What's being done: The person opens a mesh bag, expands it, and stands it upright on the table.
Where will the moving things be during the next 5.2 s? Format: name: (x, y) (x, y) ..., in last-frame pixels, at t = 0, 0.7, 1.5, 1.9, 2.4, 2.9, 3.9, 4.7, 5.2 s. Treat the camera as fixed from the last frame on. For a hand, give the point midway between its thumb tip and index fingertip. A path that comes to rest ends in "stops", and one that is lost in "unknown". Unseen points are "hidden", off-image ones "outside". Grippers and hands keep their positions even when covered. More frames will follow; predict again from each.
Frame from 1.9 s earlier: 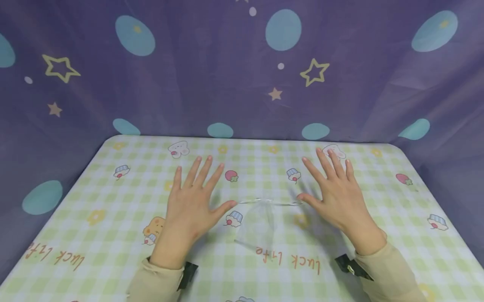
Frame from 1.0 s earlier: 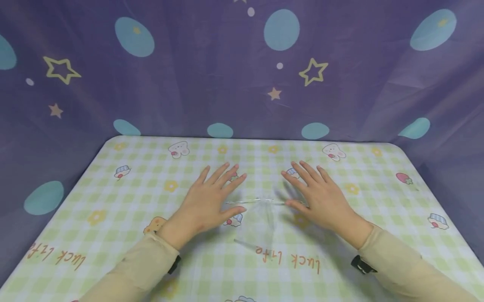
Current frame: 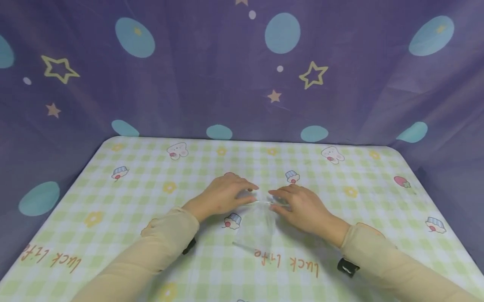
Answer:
translucent white mesh drawstring bag: (256, 226) (258, 230) (258, 225) (260, 220) (264, 213) (263, 213) (260, 211) stops
left hand: (252, 195) (254, 205) (252, 199) (252, 195) (251, 193) (253, 194) (248, 189) (245, 188) (243, 186)
right hand: (264, 200) (263, 211) (266, 198) (262, 194) (263, 192) (264, 191) (267, 188) (269, 187) (271, 186)

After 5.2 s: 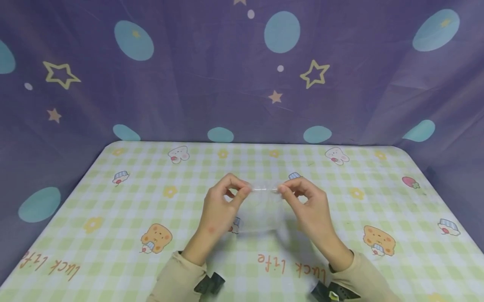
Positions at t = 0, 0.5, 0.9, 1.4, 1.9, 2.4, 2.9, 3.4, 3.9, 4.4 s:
right hand: (274, 188) (276, 186) (278, 186) (279, 185) (281, 185) (281, 185) (283, 186) (283, 187) (282, 187) (284, 184)

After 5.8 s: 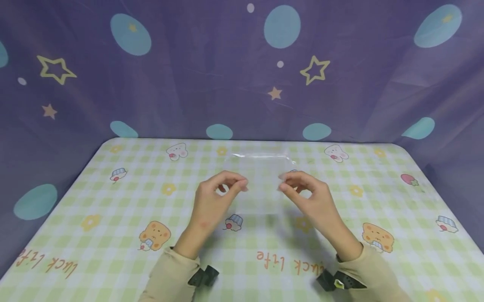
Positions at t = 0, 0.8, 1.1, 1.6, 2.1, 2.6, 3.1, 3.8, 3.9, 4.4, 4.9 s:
translucent white mesh drawstring bag: (262, 182) (276, 174) (275, 176) (267, 183) (265, 190) (265, 198) (263, 202) (265, 205) (265, 208) (264, 213) (273, 213)
left hand: (242, 183) (240, 180) (247, 187) (242, 188) (241, 193) (245, 188) (247, 188) (251, 193) (252, 193) (257, 197) (261, 203)
right hand: (275, 184) (287, 175) (285, 176) (283, 176) (279, 179) (280, 186) (272, 190) (270, 192) stops

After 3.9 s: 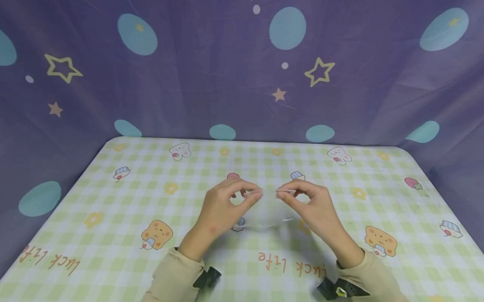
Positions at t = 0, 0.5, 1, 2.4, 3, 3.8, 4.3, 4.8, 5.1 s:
translucent white mesh drawstring bag: (268, 209) (267, 214) (275, 214) (271, 195) (267, 201) stops
left hand: (255, 194) (260, 198) (263, 204) (255, 188) (266, 198) (260, 195) stops

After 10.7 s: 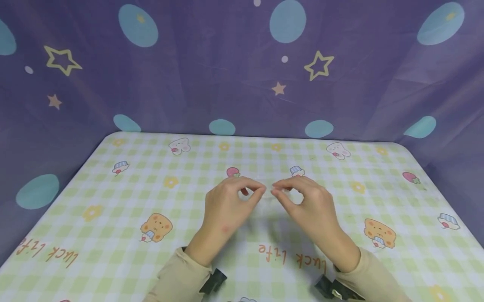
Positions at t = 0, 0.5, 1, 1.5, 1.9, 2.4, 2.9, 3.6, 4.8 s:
left hand: (259, 190) (260, 189) (253, 185) (258, 186) (254, 184) (252, 181) (262, 183) (259, 189) (257, 186)

